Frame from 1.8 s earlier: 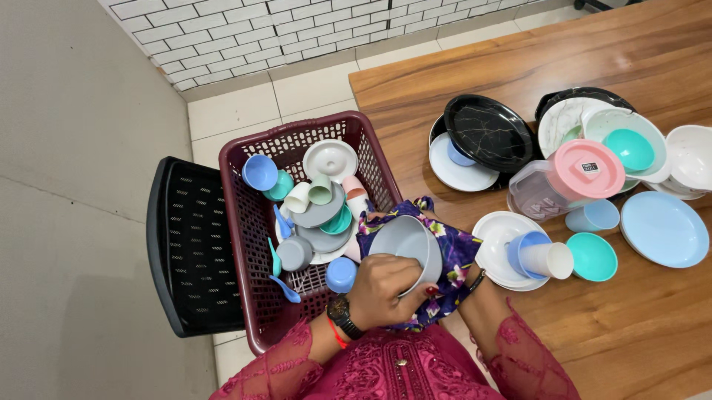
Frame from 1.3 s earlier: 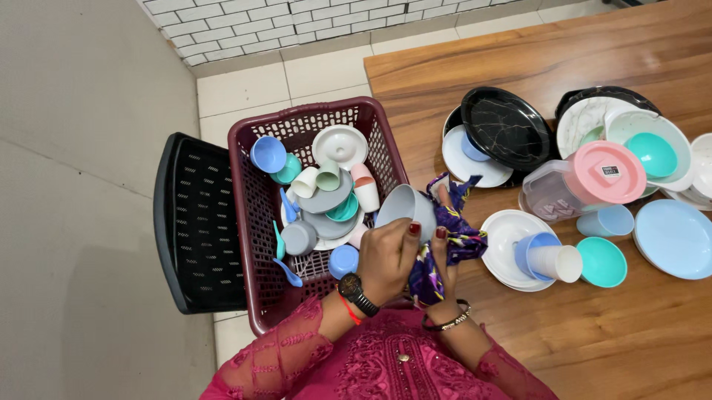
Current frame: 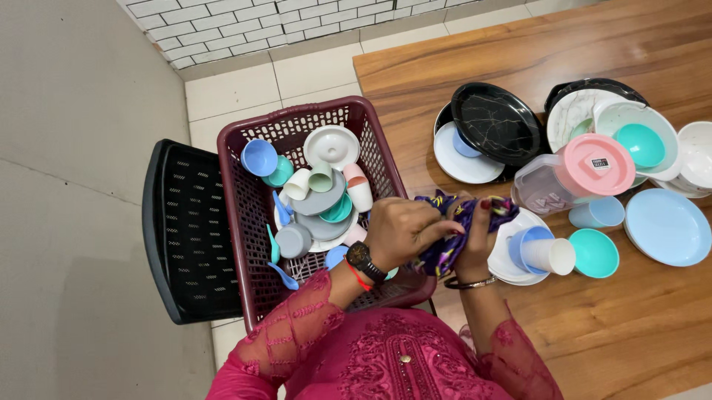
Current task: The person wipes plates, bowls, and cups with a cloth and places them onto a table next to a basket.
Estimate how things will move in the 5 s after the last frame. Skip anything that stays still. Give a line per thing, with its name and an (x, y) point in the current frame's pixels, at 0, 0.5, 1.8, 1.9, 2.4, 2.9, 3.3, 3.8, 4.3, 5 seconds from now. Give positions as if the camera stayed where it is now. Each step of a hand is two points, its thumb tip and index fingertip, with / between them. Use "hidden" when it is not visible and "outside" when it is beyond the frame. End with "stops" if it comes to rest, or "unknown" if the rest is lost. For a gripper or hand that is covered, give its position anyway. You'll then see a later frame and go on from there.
gray plastic bowl: (423, 208) (419, 200) (391, 203) (388, 204) (406, 215) (450, 220) (520, 210) (494, 206) stops
purple floral cloth: (454, 231) (444, 209) (416, 252) (412, 246) (418, 258) (455, 269) (500, 254) (451, 229) (395, 213) (402, 256)
left hand: (461, 227)/(430, 227) (437, 199)/(416, 200) (344, 150)/(369, 179) (353, 155)/(373, 170) (411, 220)/(404, 187) (381, 216)/(386, 215) (361, 230)/(375, 235) (408, 224)/(421, 226) (391, 209)/(396, 203) (365, 232)/(384, 237)
right hand: (486, 199)/(455, 219) (451, 166)/(439, 178) (428, 208)/(425, 214) (422, 213)/(420, 213) (432, 211)/(420, 214) (454, 250)/(464, 231) (496, 221)/(514, 221) (478, 222)/(480, 195) (460, 230)/(500, 193) (414, 280)/(410, 256)

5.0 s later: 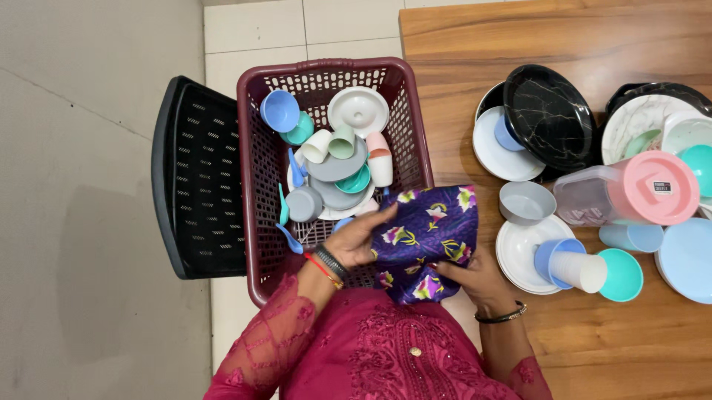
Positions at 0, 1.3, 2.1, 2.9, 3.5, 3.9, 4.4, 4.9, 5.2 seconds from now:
gray plastic bowl: (304, 204) (397, 215) (424, 209) (439, 204) (460, 209) (434, 199) (433, 208) (399, 202) hidden
purple floral cloth: (426, 240) (438, 231) (439, 250) (446, 231) (474, 238) (455, 209) (449, 214) (491, 205) (432, 228)
left hand: (392, 209)/(410, 217) (396, 239)/(388, 187) (431, 229)/(415, 173) (446, 207)/(456, 176) (466, 234)/(466, 175) (423, 167)/(434, 168) (429, 190)/(428, 169) (372, 173)/(389, 178) (377, 195)/(407, 212)
right hand: (434, 266)/(433, 241) (434, 232)/(435, 219) (470, 197)/(432, 192) (458, 202)/(437, 201) (486, 194)/(459, 190) (413, 230)/(423, 217) (431, 214)/(428, 209) (472, 210)/(483, 197) (399, 256)/(422, 224)

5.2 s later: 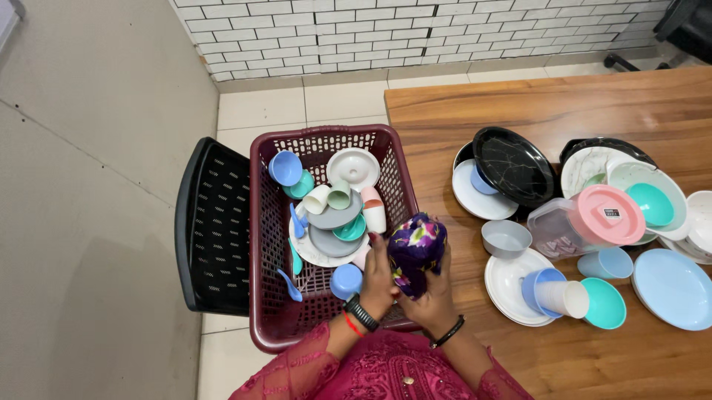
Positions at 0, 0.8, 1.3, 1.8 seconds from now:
gray plastic bowl: hidden hidden (423, 273) (411, 238)
purple floral cloth: (416, 252) (403, 265) (432, 218) (449, 207)
left hand: (367, 230)/(396, 246) (343, 224)/(393, 241) (438, 288)/(416, 296) (392, 222)/(388, 233)
right hand: (389, 280)/(407, 249) (377, 290)/(418, 243) (462, 219)/(435, 216) (454, 204)/(439, 196)

